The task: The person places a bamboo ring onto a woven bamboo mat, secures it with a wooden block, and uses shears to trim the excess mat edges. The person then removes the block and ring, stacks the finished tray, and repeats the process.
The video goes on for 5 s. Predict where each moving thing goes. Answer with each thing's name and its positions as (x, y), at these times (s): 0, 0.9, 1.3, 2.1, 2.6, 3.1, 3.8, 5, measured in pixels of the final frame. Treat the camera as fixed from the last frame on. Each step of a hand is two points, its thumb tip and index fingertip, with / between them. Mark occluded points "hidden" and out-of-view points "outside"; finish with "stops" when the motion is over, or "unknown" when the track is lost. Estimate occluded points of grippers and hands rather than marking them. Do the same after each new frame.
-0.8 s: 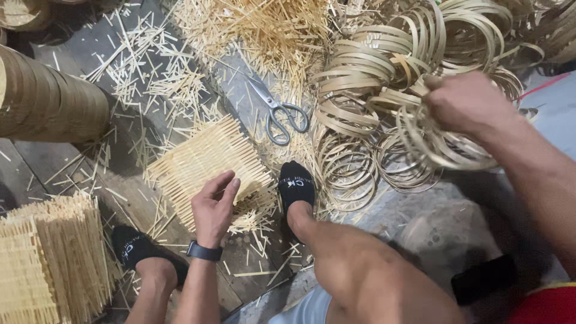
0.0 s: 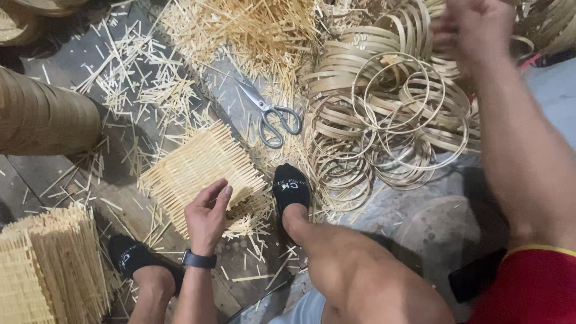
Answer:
thin bamboo ring: hidden (290, 202) (229, 263) (173, 203) (191, 224) (198, 195) (210, 188) (213, 187)
left hand: (227, 190)/(222, 181) (220, 181)/(224, 166) (130, 193)/(180, 230) (100, 217)/(141, 194) (138, 199)/(147, 213) (146, 203)/(149, 193) (183, 206)/(177, 202) (190, 204)/(183, 203)
right hand: outside/(444, 5) (244, 171)/(236, 151) (172, 239)/(166, 233) (173, 155)/(177, 139) (184, 170)/(213, 179) (226, 171)/(223, 164) (230, 168)/(233, 162) (230, 171)/(233, 162)

